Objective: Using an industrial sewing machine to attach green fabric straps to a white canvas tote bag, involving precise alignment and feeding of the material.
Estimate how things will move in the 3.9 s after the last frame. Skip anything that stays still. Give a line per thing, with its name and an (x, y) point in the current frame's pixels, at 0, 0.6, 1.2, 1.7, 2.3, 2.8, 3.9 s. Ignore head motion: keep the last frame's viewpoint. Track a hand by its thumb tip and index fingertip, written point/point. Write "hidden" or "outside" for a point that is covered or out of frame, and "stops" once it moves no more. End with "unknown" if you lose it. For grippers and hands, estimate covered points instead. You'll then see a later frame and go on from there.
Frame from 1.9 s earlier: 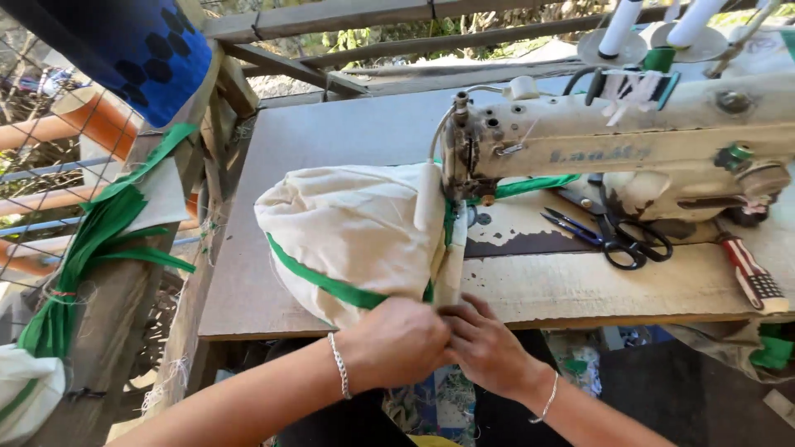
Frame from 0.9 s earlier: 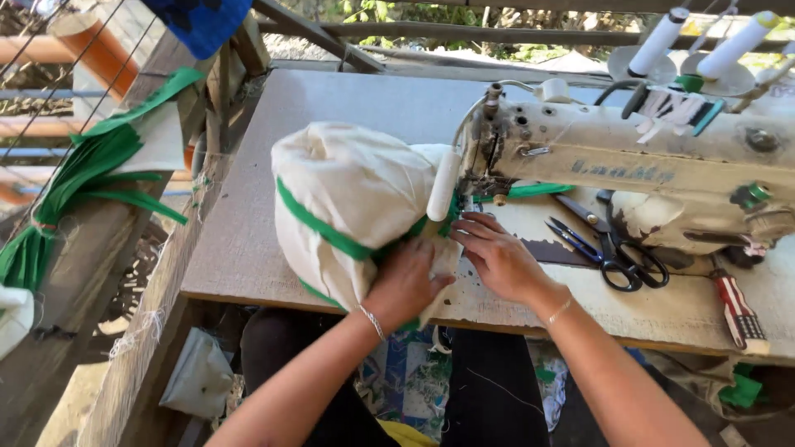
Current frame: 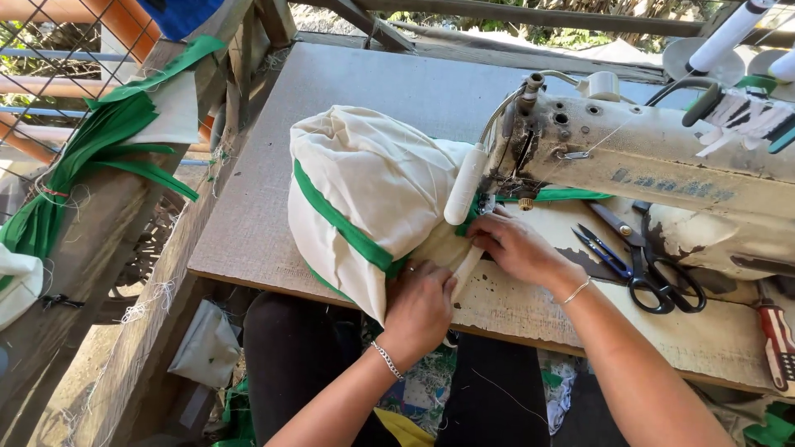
white canvas tote bag with green straps: (385, 205) (385, 208) (381, 212) (383, 207) (386, 206) (383, 208) (389, 182)
left hand: (454, 278)/(451, 281) (447, 321)/(444, 311) (465, 295)/(475, 255) (462, 270)/(471, 242) (465, 271)/(481, 255) (465, 273)/(481, 258) (464, 257)/(482, 233)
right hand: (475, 236)/(465, 238) (465, 297)/(445, 277) (475, 315)/(464, 294) (473, 317)/(465, 292) (472, 316)/(464, 293) (470, 317)/(463, 297) (471, 288)/(466, 269)

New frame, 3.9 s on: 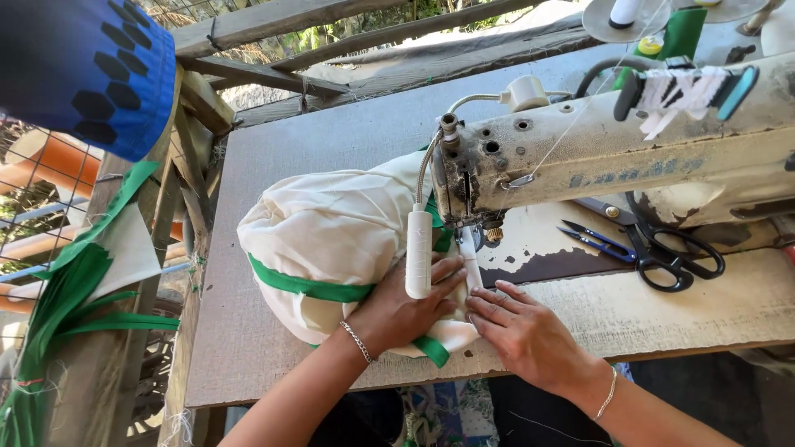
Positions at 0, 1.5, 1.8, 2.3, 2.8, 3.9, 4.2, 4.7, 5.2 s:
white canvas tote bag with green straps: (353, 251) (355, 342) (327, 319) (338, 355) (340, 350) (355, 359) (366, 355) (365, 364) (366, 363)
left hand: (456, 300)/(465, 268) outside/(437, 431) (349, 425)/(338, 397) outside (357, 308)/(337, 312) (477, 364)/(488, 352) (468, 383)/(461, 329) (508, 435)/(510, 364) (511, 400)/(497, 381)
right hand: (476, 331)/(463, 313) (481, 361)/(483, 312) (469, 362)/(466, 348) (444, 433)/(449, 390) (469, 404)/(489, 348) (466, 397)/(476, 375) (502, 396)/(508, 374) (501, 328)/(504, 314) (506, 335)/(503, 316)

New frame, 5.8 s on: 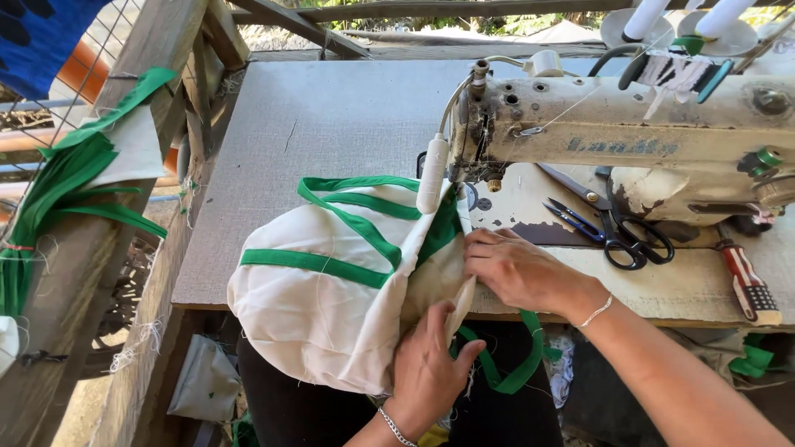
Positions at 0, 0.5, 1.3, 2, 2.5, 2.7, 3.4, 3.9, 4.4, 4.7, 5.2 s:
white canvas tote bag with green straps: (353, 286) (354, 284) (354, 285) (350, 285) (350, 286) (354, 278) (356, 275) (362, 274) (361, 251) (354, 244) (356, 244)
left hand: (481, 341)/(452, 313) (491, 326)/(468, 309) (471, 318)/(465, 327) (472, 322)/(459, 318) (452, 312)/(447, 343) (462, 300)/(455, 312) (448, 269)/(447, 222) (455, 269)/(461, 231) (438, 256)/(447, 246) (440, 244)/(455, 210) (438, 247)/(449, 222)
right hand: (479, 279)/(471, 283) (481, 275)/(478, 281) (484, 282)/(464, 275) (474, 281)/(467, 285) (458, 299)/(438, 287) (463, 301)/(447, 289) (466, 303)/(446, 285) (467, 305)/(449, 286) (456, 284)/(447, 264) (457, 276)/(444, 255) (461, 257)/(444, 245)

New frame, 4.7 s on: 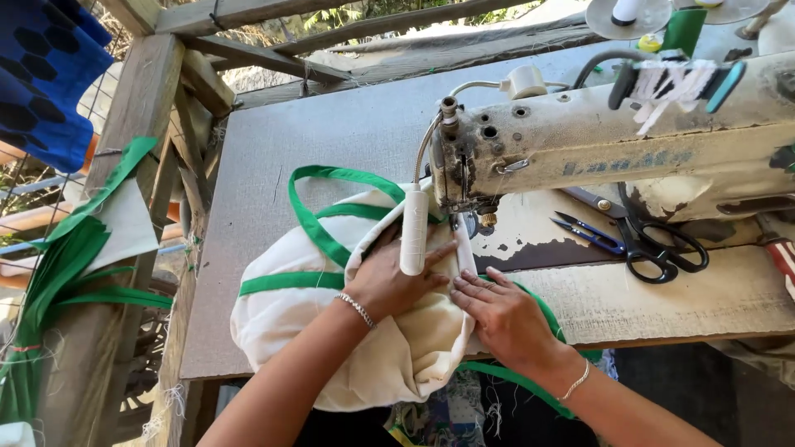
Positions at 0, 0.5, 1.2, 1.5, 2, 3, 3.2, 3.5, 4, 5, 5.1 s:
white canvas tote bag with green straps: (354, 296) (356, 295) (355, 302) (358, 307) (363, 335) stops
left hand: (445, 282)/(455, 242) (442, 286)/(451, 255) (370, 291)/(379, 283) (451, 354)/(439, 350) (454, 307)/(451, 290) (444, 280)/(452, 248) (445, 277)/(437, 247) (444, 251)/(419, 225) (449, 289)/(445, 254) (458, 297)/(456, 261) (455, 298)/(457, 263)
right hand: (467, 315)/(450, 295) (469, 294)/(448, 283) (467, 297)/(448, 286) (467, 300)/(449, 288) (477, 301)/(458, 297) (469, 297)/(450, 294) (469, 297)/(447, 291) (469, 298)/(447, 291) (471, 298)/(448, 291) stops

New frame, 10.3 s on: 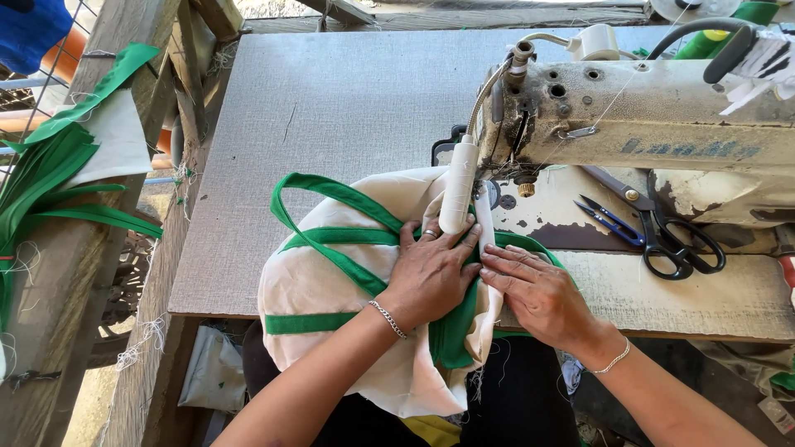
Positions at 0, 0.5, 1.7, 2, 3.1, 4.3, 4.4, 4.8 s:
white canvas tote bag with green straps: (381, 289) (381, 288) (378, 287) (379, 285) (384, 271) (386, 278) stops
right hand: (496, 286)/(473, 277) (496, 285)/(474, 275) (495, 286)/(472, 277) (495, 284)/(472, 276) (493, 263)/(473, 255) stops

